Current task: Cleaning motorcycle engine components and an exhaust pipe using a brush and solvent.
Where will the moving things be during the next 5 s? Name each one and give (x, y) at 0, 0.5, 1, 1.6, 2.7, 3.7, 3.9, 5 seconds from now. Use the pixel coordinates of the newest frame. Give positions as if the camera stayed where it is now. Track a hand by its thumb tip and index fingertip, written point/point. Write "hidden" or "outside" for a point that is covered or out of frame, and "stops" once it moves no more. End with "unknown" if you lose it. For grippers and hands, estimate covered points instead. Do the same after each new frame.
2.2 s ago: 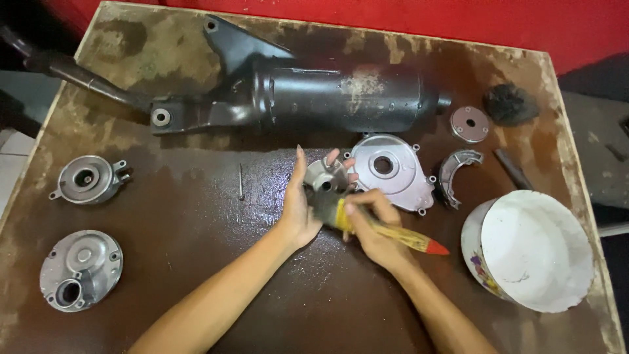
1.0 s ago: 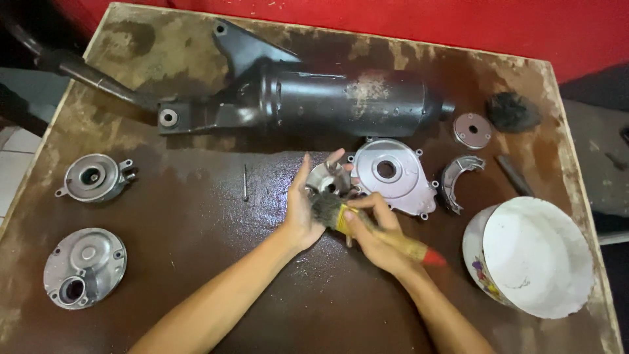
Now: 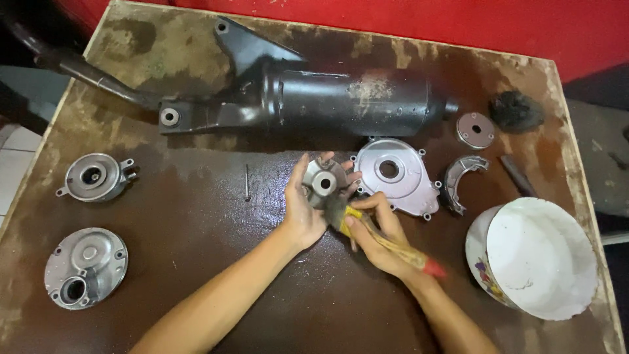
paintbrush with red-tipped handle: (383, 240) (385, 239) (396, 218) (382, 230) (390, 221) (379, 232) (386, 232) (396, 219)
left hand: (302, 155)/(333, 155) (306, 156)/(338, 155) (310, 154)/(341, 152) (305, 155)/(338, 153) (305, 155)/(337, 151) (308, 155)/(340, 151) (308, 157)/(339, 151) (317, 161)/(347, 150)
right hand: (357, 209)/(362, 201) (361, 210)/(368, 199) (365, 195)/(371, 187) (353, 207)/(356, 199) (359, 200)/(362, 194) (358, 205)/(361, 199) (358, 206)/(358, 201) (363, 204)/(366, 196)

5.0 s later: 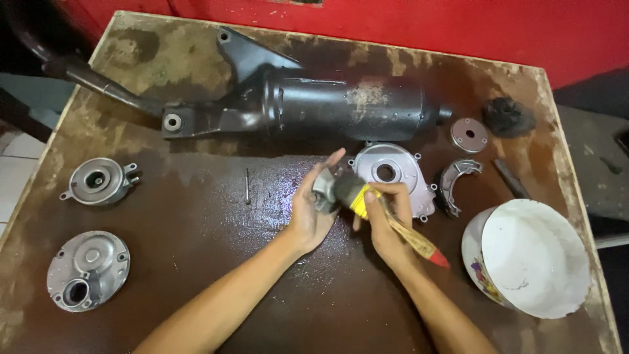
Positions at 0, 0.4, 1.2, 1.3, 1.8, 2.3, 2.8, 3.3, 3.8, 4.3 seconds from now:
paintbrush with red-tipped handle: (390, 220) (384, 239) (392, 216) (384, 229) (274, 210) (253, 204) (500, 259) (607, 293) (439, 240) (369, 233)
small round notched metal plate: (328, 188) (325, 186) (344, 186) (339, 186) (235, 195) (215, 199) (194, 200) stops
silver ribbed gearbox cover: (392, 177) (392, 177) (392, 177) (392, 177) (392, 177) (392, 177) (391, 181) (400, 194) (354, 172) (333, 181)
left hand: (313, 163)/(342, 153) (309, 161)/(326, 169) (333, 169)/(348, 158) (331, 171)/(340, 159) (232, 166)/(229, 162) (207, 180)/(201, 169) (388, 227)/(389, 189) (387, 226)/(404, 176) (327, 155)/(372, 156) (279, 160)/(330, 161)
right hand: (358, 206)/(361, 198) (369, 213)/(375, 206) (368, 197)/(369, 192) (362, 199)/(365, 192) (234, 193)/(240, 180) (216, 195)/(223, 184) (451, 220)/(456, 211) (562, 255)/(559, 251) (410, 208)/(414, 201) (347, 199)/(349, 195)

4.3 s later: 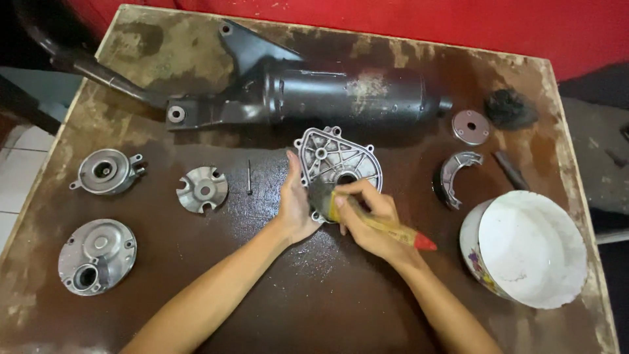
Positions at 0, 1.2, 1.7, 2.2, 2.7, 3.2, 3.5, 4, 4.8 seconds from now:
paintbrush with red-tipped handle: (371, 222) (383, 227) (387, 222) (389, 218) (388, 220) (391, 219) (399, 210) (392, 208) (386, 201)
left hand: (284, 151)/(333, 152) (276, 159)/(315, 145) (275, 158)/(314, 144) (273, 158)/(315, 144) (274, 158)/(312, 143) (271, 158)/(305, 143) (275, 158)/(312, 146) (278, 156)/(319, 144) (294, 163)/(323, 155)
right hand: (350, 189)/(352, 185) (365, 193)/(364, 196) (369, 193)/(367, 194) (369, 193)/(368, 193) (366, 193)/(366, 194) (366, 192)/(365, 193) (365, 186)/(364, 186) (362, 183)/(363, 182) (345, 190)/(345, 175)

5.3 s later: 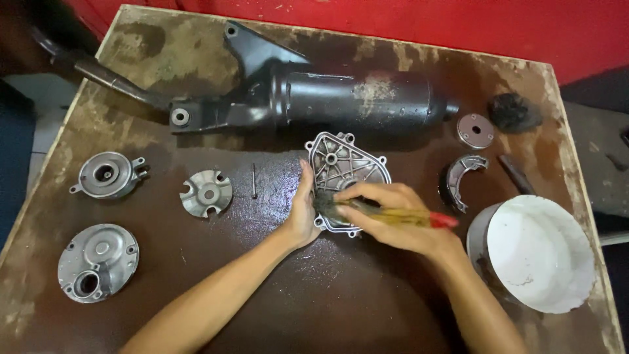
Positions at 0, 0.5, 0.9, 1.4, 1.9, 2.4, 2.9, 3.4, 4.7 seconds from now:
paintbrush with red-tipped handle: (385, 213) (389, 212) (397, 201) (388, 215) (391, 214) (388, 203) (387, 195) (388, 194) (420, 214)
left hand: (301, 163)/(343, 162) (301, 163)/(321, 157) (298, 159)/(337, 159) (299, 160)/(336, 156) (296, 162)/(312, 157) (300, 160)/(341, 159) (301, 159)/(340, 159) (300, 161)/(334, 159) (284, 162)/(304, 158)
right hand: (347, 199)/(345, 186) (348, 202)/(347, 186) (350, 199)/(347, 186) (350, 206)/(346, 194) (351, 203)/(352, 187) (353, 190)/(354, 174) (348, 190)/(349, 173) (346, 189)/(345, 177) (378, 197)/(376, 190)

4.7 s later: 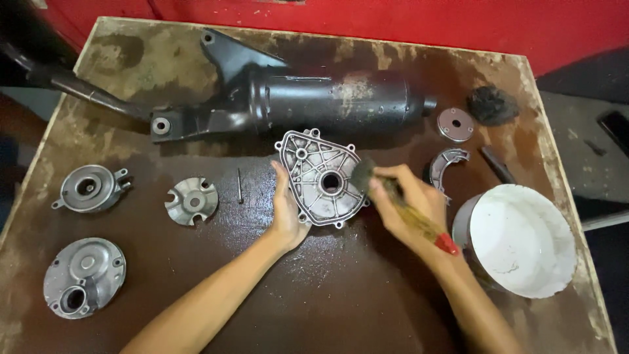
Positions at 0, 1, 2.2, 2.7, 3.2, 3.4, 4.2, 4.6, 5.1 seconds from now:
paintbrush with red-tipped handle: (403, 209) (375, 193) (363, 198) (374, 176) (375, 209) (395, 206) (571, 228) (377, 165) (371, 156)
silver ribbed gearbox cover: (321, 178) (324, 180) (322, 182) (330, 186) (324, 182) (324, 180) (328, 183) (334, 191) (335, 190)
left hand: (268, 165)/(289, 161) (278, 169)/(288, 163) (274, 166)/(300, 160) (282, 166)/(322, 159) (275, 168)/(294, 164) (276, 165)/(306, 159) (280, 164)/(322, 155) (291, 170)/(332, 166) (291, 166)/(335, 167)
right hand: (361, 195)/(359, 188) (331, 185)/(330, 171) (330, 174)/(330, 162) (343, 148)/(340, 136) (342, 184)/(341, 172) (357, 195)/(353, 182) (511, 199)/(512, 197) (342, 144)/(342, 132) (334, 145)/(331, 141)

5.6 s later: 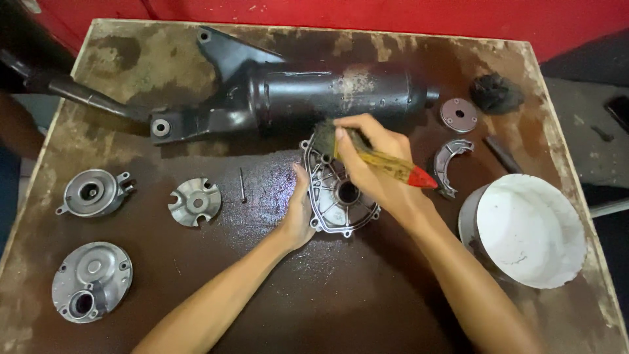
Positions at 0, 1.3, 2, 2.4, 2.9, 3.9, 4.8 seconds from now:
paintbrush with red-tipped handle: (374, 159) (379, 170) (363, 158) (354, 174) (366, 200) (399, 219) (400, 221)
silver ribbed gearbox cover: (339, 186) (331, 181) (338, 186) (333, 184) (327, 178) (318, 174) (313, 173)
left hand: (295, 163)/(334, 160) (281, 161)/(326, 155) (292, 162)/(334, 159) (289, 164)/(334, 164) (280, 161)/(332, 166) (266, 164)/(303, 151) (261, 163)/(294, 153)
right hand: (336, 146)/(331, 142) (348, 146)/(348, 139) (324, 146)/(323, 139) (315, 166)/(313, 161) (334, 177)/(330, 167) (362, 204)/(359, 202) (381, 186)/(380, 184)

